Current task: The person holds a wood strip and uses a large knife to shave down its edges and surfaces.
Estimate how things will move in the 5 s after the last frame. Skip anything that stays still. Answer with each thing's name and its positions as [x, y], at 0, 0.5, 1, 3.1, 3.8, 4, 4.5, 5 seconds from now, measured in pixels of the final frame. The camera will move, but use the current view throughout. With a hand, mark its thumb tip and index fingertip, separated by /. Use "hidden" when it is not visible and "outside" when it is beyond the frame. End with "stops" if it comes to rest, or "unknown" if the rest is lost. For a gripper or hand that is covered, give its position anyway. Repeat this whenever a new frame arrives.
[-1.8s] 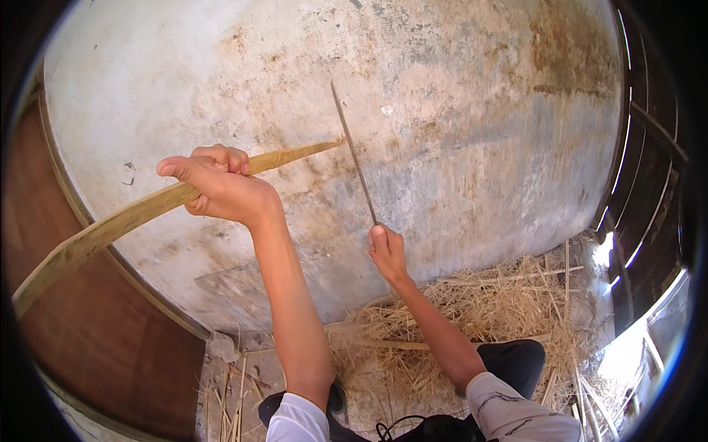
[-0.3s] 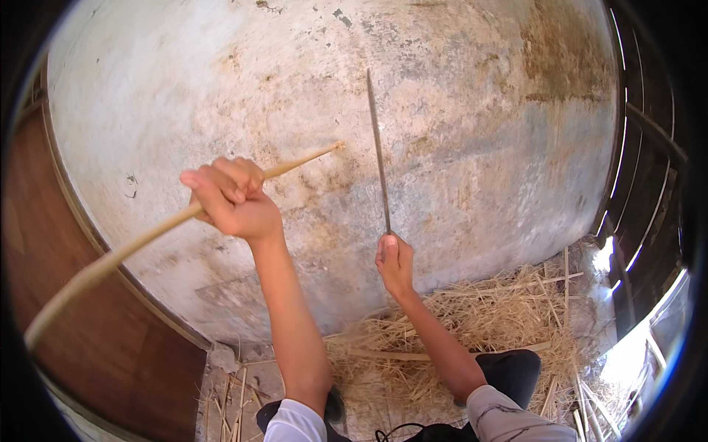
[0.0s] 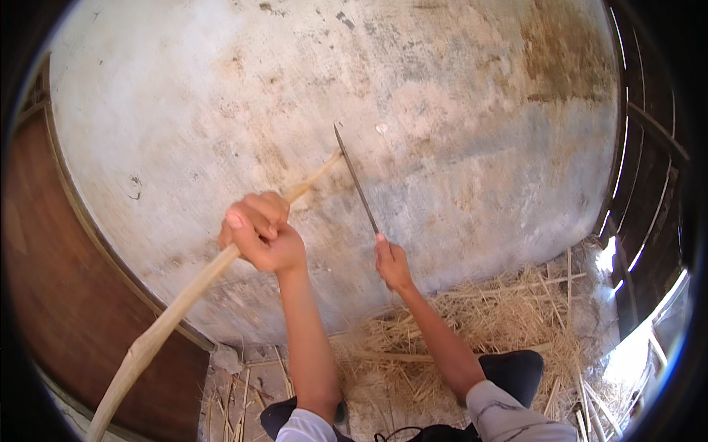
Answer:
long pale wood strip: [231, 252] [243, 285] [247, 282] [190, 264] [205, 275] [208, 274] [200, 278] [194, 273]
large dark machete knife: [362, 196] [392, 174] [359, 209] [372, 183] [334, 183] [338, 179] [316, 148] [334, 172]
left hand: [222, 213]/[258, 239] [252, 246]/[268, 265] [259, 241]/[271, 261] [203, 228]/[213, 244] [223, 235]/[228, 252] [224, 238]/[228, 254] [213, 241]/[218, 256] [207, 238]/[214, 253]
right hand: [380, 237]/[376, 258] [384, 234]/[368, 252] [376, 237]/[368, 263] [380, 239]/[377, 259] [355, 214]/[356, 240] [353, 215]/[352, 240] [342, 218]/[345, 229] [349, 202]/[350, 228]

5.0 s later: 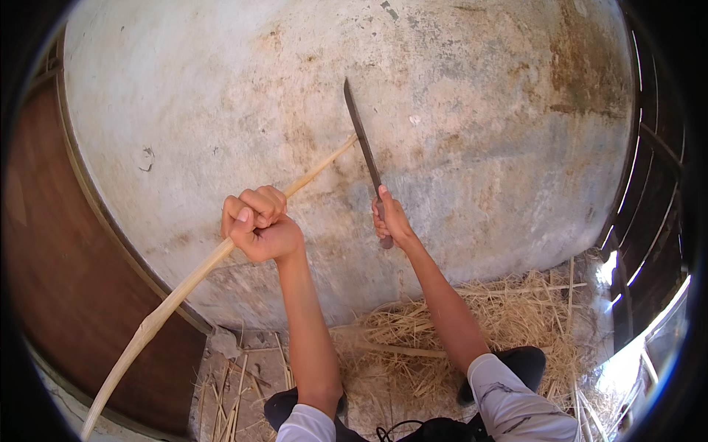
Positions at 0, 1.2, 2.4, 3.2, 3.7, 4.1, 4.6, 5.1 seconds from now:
long pale wood strip: [227, 246] [203, 241] [394, 327] [398, 345] [388, 356] [399, 366] [397, 369] [394, 371]
large dark machete knife: [368, 158] [371, 154] [441, 224] [389, 305] [408, 266] [400, 292] [406, 280] [397, 324]
left hand: [247, 209]/[250, 226] [210, 215]/[224, 232] [391, 373]/[371, 347] [393, 383]/[379, 375] [382, 394]/[370, 391] [386, 402]/[373, 402] [385, 408]/[370, 406] [386, 401]/[372, 398]
right hand: [380, 189]/[379, 215] [386, 191]/[389, 212] [475, 275]/[485, 273] [448, 316]/[465, 299] [443, 310]/[445, 328] [440, 320]/[456, 303] [440, 326]/[446, 332] [457, 336]/[459, 329]

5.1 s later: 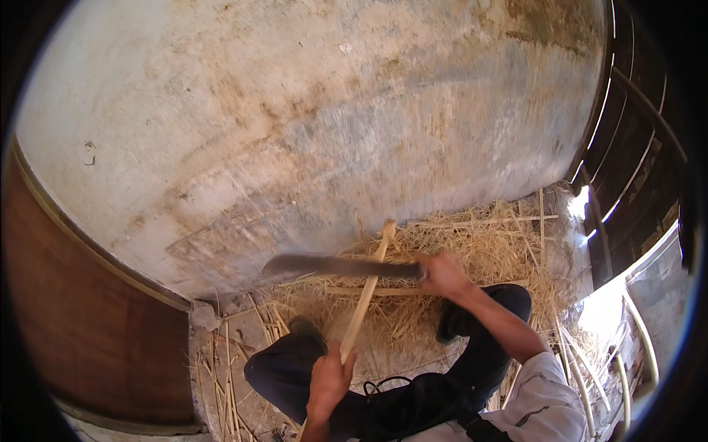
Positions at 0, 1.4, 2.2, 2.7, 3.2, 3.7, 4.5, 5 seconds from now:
long pale wood strip: [357, 318] [363, 325] [369, 330] [375, 330] [380, 332] [367, 324] [368, 332] [368, 322]
large dark machete knife: [354, 267] [350, 293] [425, 170] [463, 165] [471, 163] [386, 261] [381, 244] [354, 292]
left hand: [355, 352]/[341, 350] [351, 355]/[343, 356] [357, 363]/[345, 368] [365, 366]/[353, 371] [366, 370]/[357, 373] [358, 360]/[357, 349] [361, 363]/[351, 363] [360, 355]/[349, 354]
right hand: [420, 274]/[421, 266] [424, 279]/[423, 270] [425, 261]/[420, 253] [420, 255]/[420, 250] [435, 257]/[434, 258] [446, 294]/[455, 288] [446, 274]/[448, 268] [437, 280]/[432, 271]

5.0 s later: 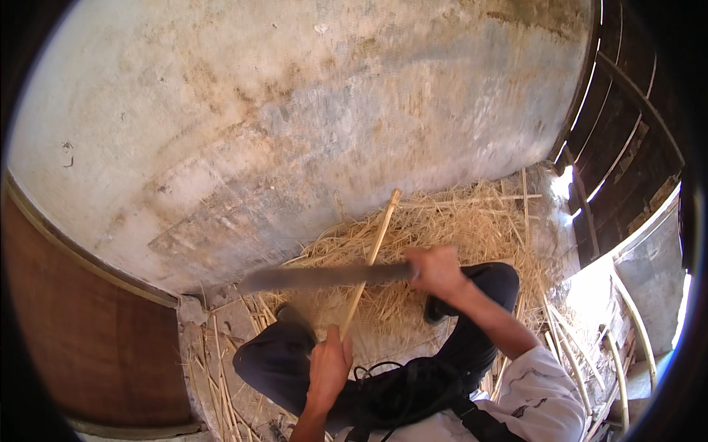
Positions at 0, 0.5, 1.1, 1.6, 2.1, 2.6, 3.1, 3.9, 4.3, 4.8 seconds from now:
long pale wood strip: [353, 306] [349, 310] [357, 322] [344, 316] [367, 312] [369, 312] [375, 314] [347, 307] [345, 308] [358, 306]
large dark machete knife: [337, 275] [373, 209] [383, 215] [416, 147] [424, 127] [436, 135] [435, 147] [418, 180] [419, 212] [393, 218]
left hand: [347, 340]/[336, 340] [348, 339]/[341, 336] [350, 356]/[342, 356] [338, 355]/[336, 373] [346, 357]/[351, 377] [344, 355]/[362, 369] [348, 354]/[358, 365] [337, 349]/[337, 348] [347, 347]/[335, 336] [350, 346]/[346, 337]
right hand: [421, 260]/[416, 251] [428, 241]/[427, 233] [440, 235]/[438, 232] [440, 229]/[442, 230] [394, 233]/[388, 222] [406, 226]/[390, 220] [413, 230]/[405, 228] [433, 251]/[434, 235] [431, 271]/[428, 266] [445, 273]/[434, 271]

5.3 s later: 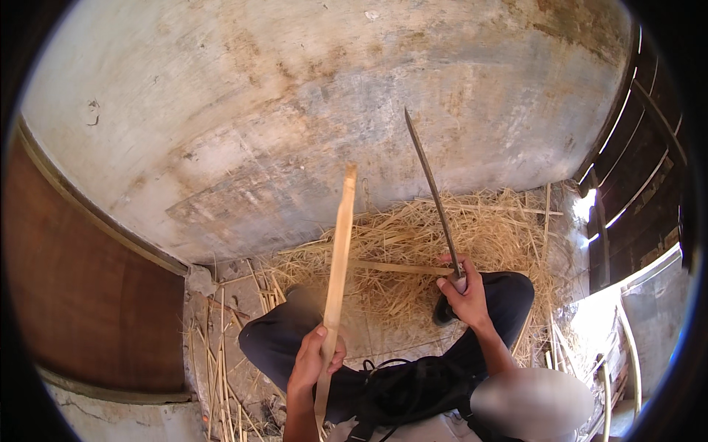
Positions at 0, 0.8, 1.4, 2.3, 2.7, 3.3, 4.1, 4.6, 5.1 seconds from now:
long pale wood strip: [335, 293] [339, 286] [303, 183] [317, 163] stops
large dark machete knife: [437, 199] [439, 202] [421, 216] [330, 70] [321, 59] [304, 57] [314, 70] [310, 72] [309, 75]
left hand: [321, 325]/[344, 335] [328, 320]/[342, 333] [304, 164]/[313, 184] [323, 173]/[315, 177] [325, 175]/[318, 178] stops
right hand: [441, 283]/[444, 262] [449, 278]/[449, 273] [434, 278]/[437, 274] [383, 106]/[388, 106] [377, 95]/[381, 95] [368, 94]/[371, 91] [370, 99]/[374, 97] [367, 98]/[371, 95] [365, 103]/[369, 100]

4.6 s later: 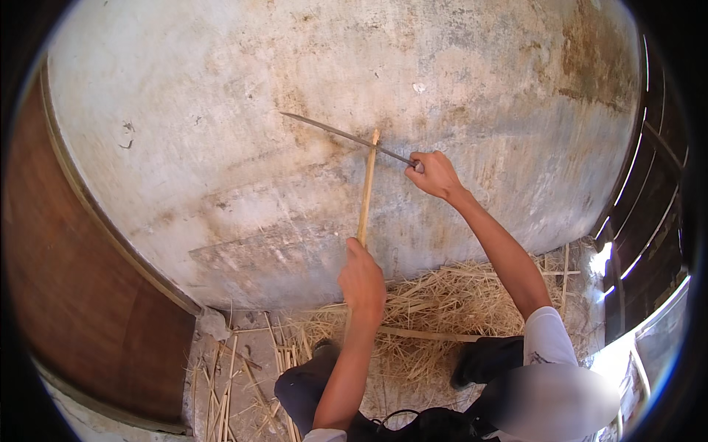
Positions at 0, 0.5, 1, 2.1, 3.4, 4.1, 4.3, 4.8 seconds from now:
long pale wood strip: [362, 236] [362, 236] [365, 238] [368, 238] [365, 241] [369, 240] [359, 244] [377, 269]
large dark machete knife: [356, 139] [355, 142] [379, 129] [363, 138] [370, 144] [371, 144] [399, 146] [531, 199]
left hand: [367, 250]/[359, 251] [367, 251]/[360, 252] [368, 250]/[360, 251] [371, 250]/[364, 252] [369, 248]/[362, 252] [371, 250]/[363, 254] [365, 252]/[361, 254] [382, 293]/[383, 297]
right hand: [410, 171]/[413, 168] [408, 177]/[411, 173] [405, 177]/[412, 185] [410, 172]/[417, 173] [408, 176]/[414, 177] [409, 181]/[416, 184] [433, 203]/[437, 208] [502, 250]/[504, 264]

